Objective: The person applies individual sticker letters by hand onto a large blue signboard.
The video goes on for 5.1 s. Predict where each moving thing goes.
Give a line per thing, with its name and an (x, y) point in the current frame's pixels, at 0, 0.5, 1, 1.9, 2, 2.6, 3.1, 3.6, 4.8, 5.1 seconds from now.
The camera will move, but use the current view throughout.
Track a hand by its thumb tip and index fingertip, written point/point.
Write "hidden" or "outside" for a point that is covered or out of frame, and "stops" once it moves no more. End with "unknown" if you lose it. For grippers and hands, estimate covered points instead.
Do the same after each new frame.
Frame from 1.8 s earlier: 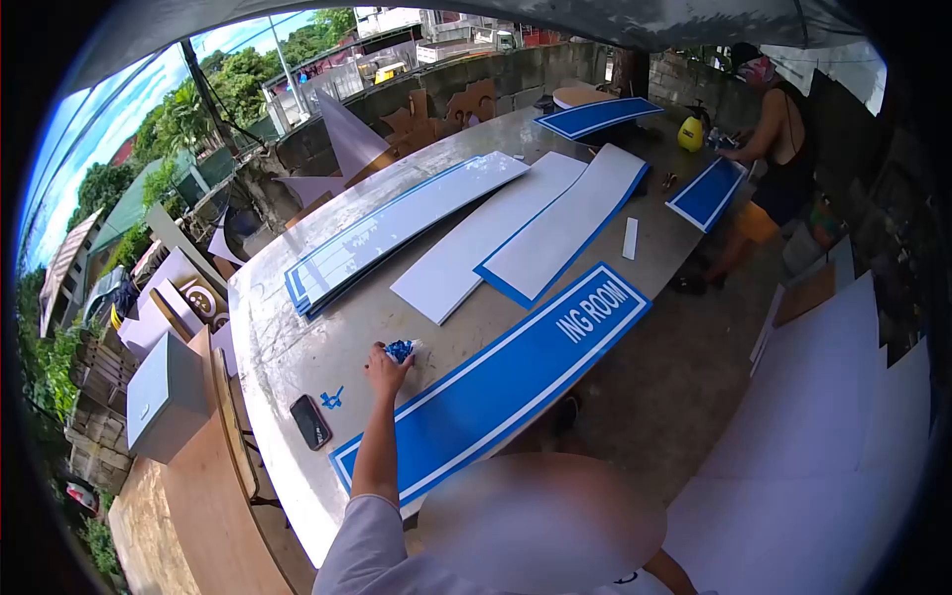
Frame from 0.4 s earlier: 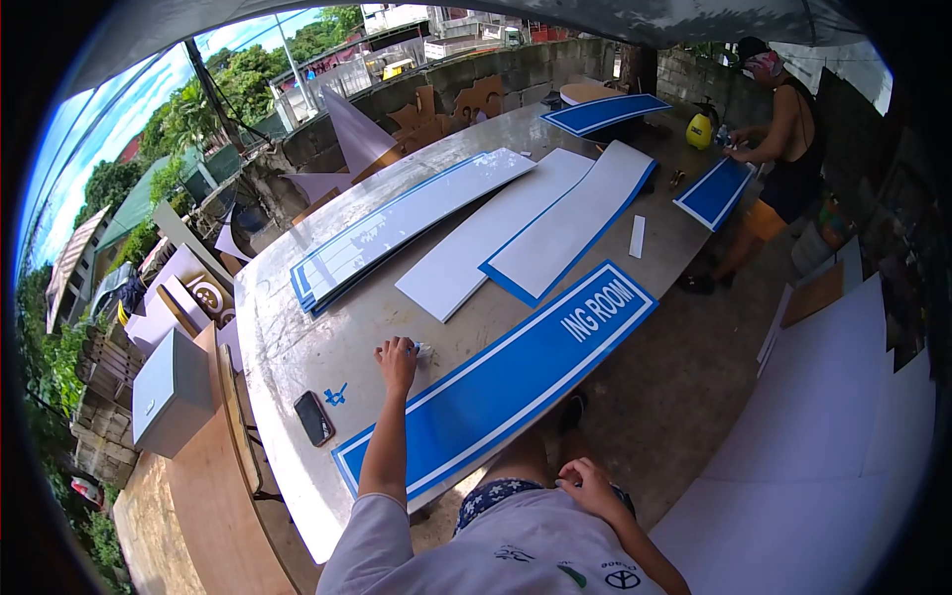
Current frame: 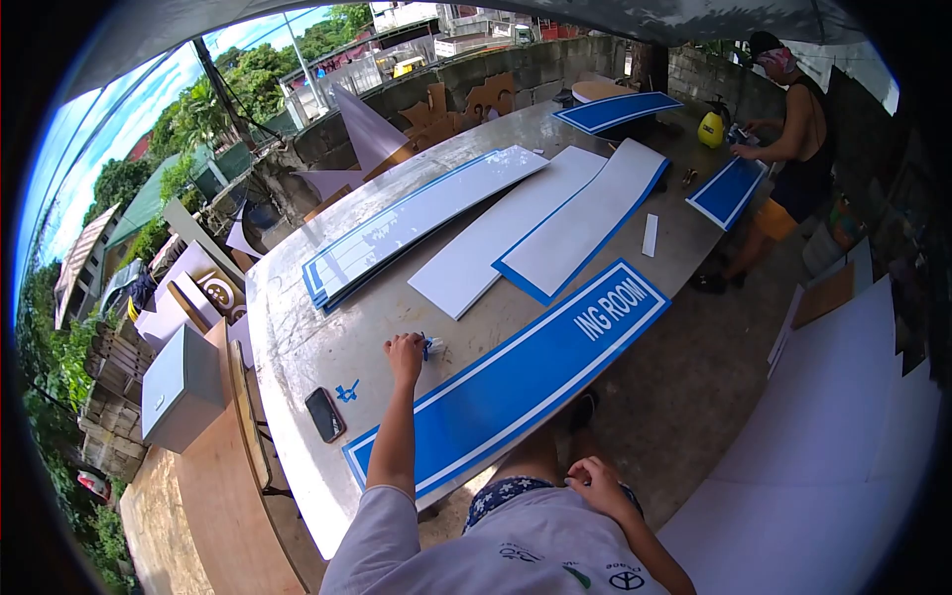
crumpled wad of blue vinyl scraps: (430, 345) (428, 341) (419, 336) (392, 330) (388, 333) (382, 336) (384, 351) stops
left hand: (423, 342)/(420, 340) (417, 338)/(421, 338) (415, 338)/(416, 336) (405, 344)/(385, 329) (403, 343)/(382, 329) (397, 338)/(369, 326) (403, 345)/(360, 323) (472, 436)/(451, 416) (474, 449)/(456, 432) (474, 450)/(456, 433)

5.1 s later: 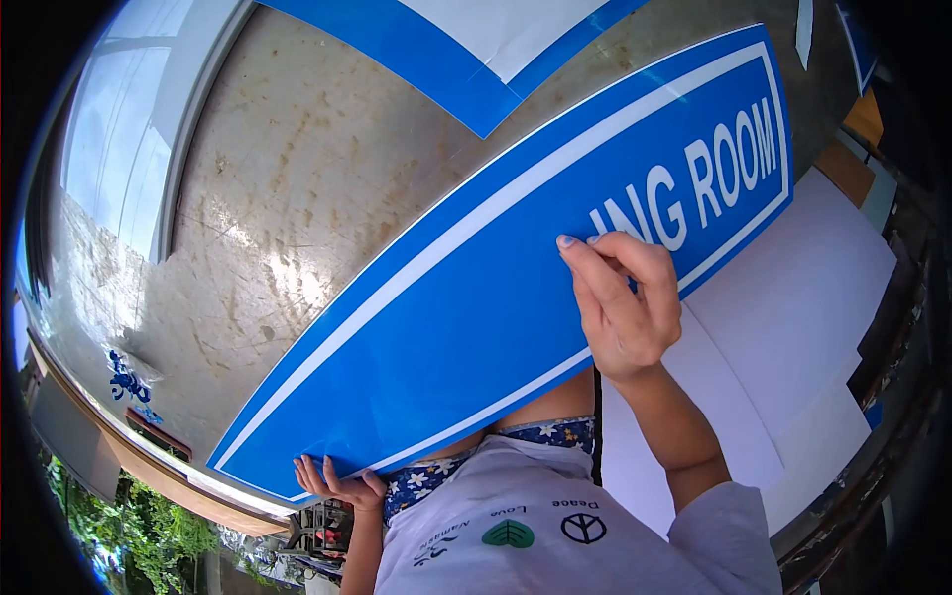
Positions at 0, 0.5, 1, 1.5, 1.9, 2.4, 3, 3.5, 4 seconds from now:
blue vinyl L-shaped cutout: hidden hidden hidden hidden hidden hidden hidden (578, 248) (558, 242)
right hand: (568, 260)/(571, 237) (561, 241)/(569, 224) (563, 253)/(572, 236) (567, 246)/(571, 234) (562, 243)/(569, 231) (561, 240)/(568, 229) (561, 240)/(577, 230) (576, 240)/(584, 236) (562, 231)/(571, 230)

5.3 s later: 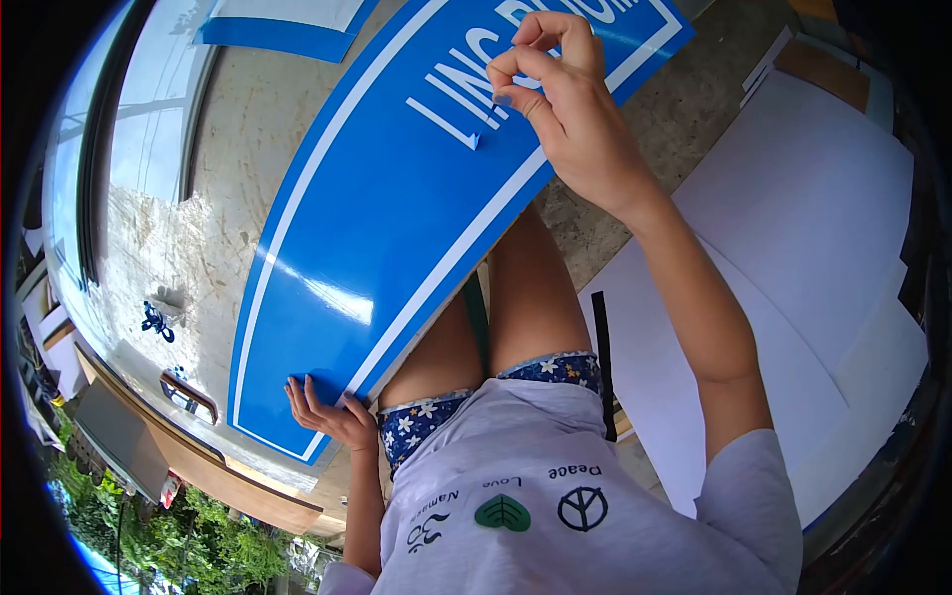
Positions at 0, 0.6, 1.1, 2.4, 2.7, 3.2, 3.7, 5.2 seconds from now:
crumpled wad of blue vinyl scraps: (158, 318) (158, 318) (158, 318) (158, 318) (158, 318) (148, 318) (150, 308) (136, 285)
blue vinyl L-shaped cutout: (485, 122) (486, 96) (568, 44) (213, 426) (151, 322) hidden hidden hidden
right hand: (496, 88)/(500, 93) (483, 53)/(493, 51) (548, 48)/(548, 44) (522, 584)/outside (614, 470)/(630, 463) (619, 435)/(628, 426) (600, 424)/(602, 411) (411, 121)/(404, 107)

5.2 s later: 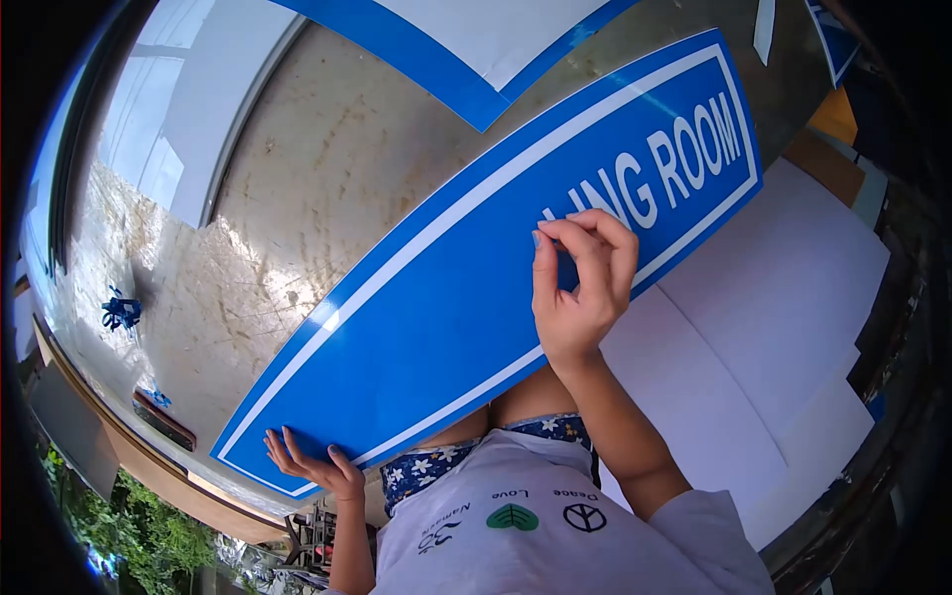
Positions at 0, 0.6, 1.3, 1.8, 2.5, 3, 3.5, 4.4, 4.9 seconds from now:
right hand: (544, 230)/(547, 218) (530, 231)/(537, 216) (532, 232)/(542, 216) (533, 229)/(543, 214) (539, 228)/(545, 213) (540, 223)/(541, 215) (532, 215)/(544, 206) (537, 212)/(540, 205) (529, 232)/(533, 226)

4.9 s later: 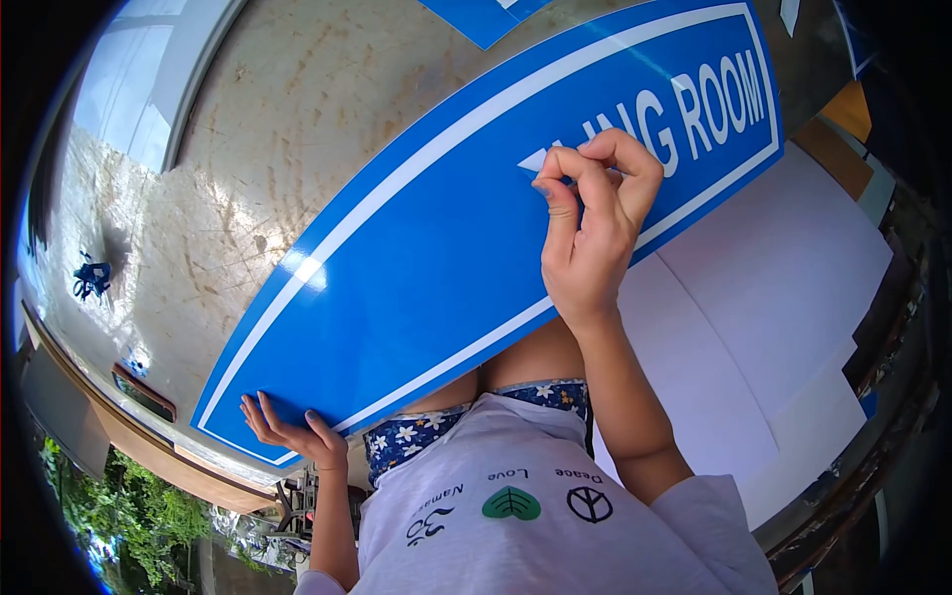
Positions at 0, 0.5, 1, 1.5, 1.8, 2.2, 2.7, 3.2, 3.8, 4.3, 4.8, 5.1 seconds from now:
blue vinyl E-shaped cutout: (533, 176) (556, 179) (563, 188) (567, 191) (548, 186) (536, 178) (540, 188) (526, 182) (527, 182) (523, 181) (531, 190) (541, 189)
left hand: (307, 410)/(256, 392) (305, 412)/(258, 393) (303, 405)/(255, 397) (541, 225)/(537, 215) (523, 196)/(523, 192) (519, 196)/(519, 188) (518, 196)/(509, 189) (524, 203)/(519, 196) (528, 206)/(518, 196) (537, 206)/(520, 195) (520, 199)/(515, 197) (543, 210)/(529, 205)
right hand: (536, 167)/(541, 160) (578, 162)/(574, 164) (585, 179)/(574, 180) (578, 184)/(567, 179) (580, 179)/(564, 171) (623, 168)/(607, 152) (583, 183)/(576, 182) (547, 182)/(549, 174) (546, 182)/(556, 179) (607, 158)/(599, 146) (610, 160)/(606, 151) (603, 165)/(602, 158)

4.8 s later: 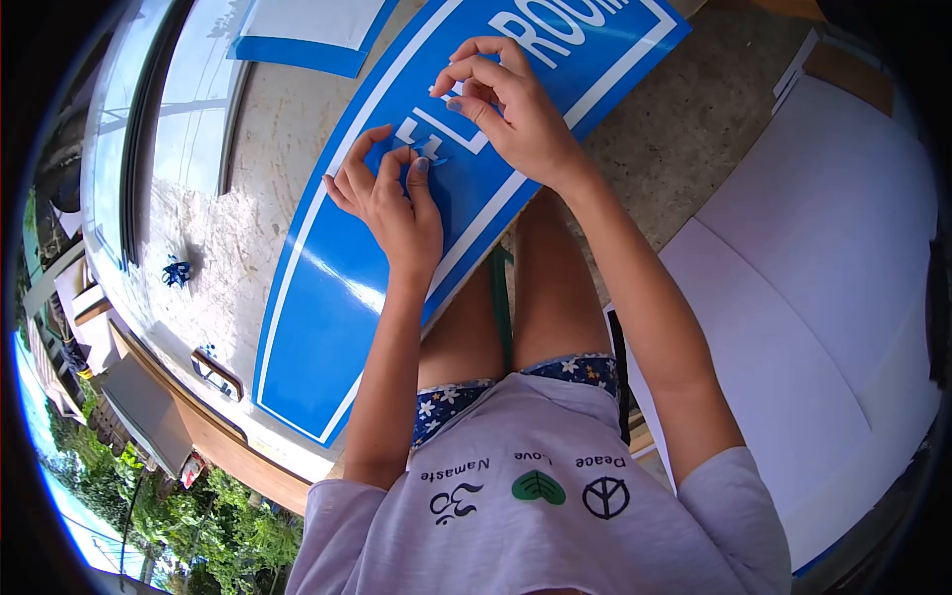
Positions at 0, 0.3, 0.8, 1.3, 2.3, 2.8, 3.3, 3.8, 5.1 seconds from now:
blue vinyl E-shaped cutout: (424, 149) (421, 143) (429, 153) (427, 148) (418, 135) (417, 130) (418, 70) (408, 464) hidden
left hand: (415, 157)/(415, 158) (430, 157)/(417, 157) (419, 160)/(419, 158) (417, 160)/(414, 154) (417, 158)/(407, 149) (414, 159)/(403, 143) (391, 167)/(375, 161) (386, 431)/(352, 447) (181, 259)/(173, 278)
right hand: (450, 100)/(439, 95) (452, 106)/(442, 101) (445, 143)/(444, 138) (443, 157)/(444, 149) (442, 140)/(445, 130) (441, 132)/(442, 124) (460, 98)/(432, 87) (468, 532)/(416, 470) (506, 418)/(496, 399)

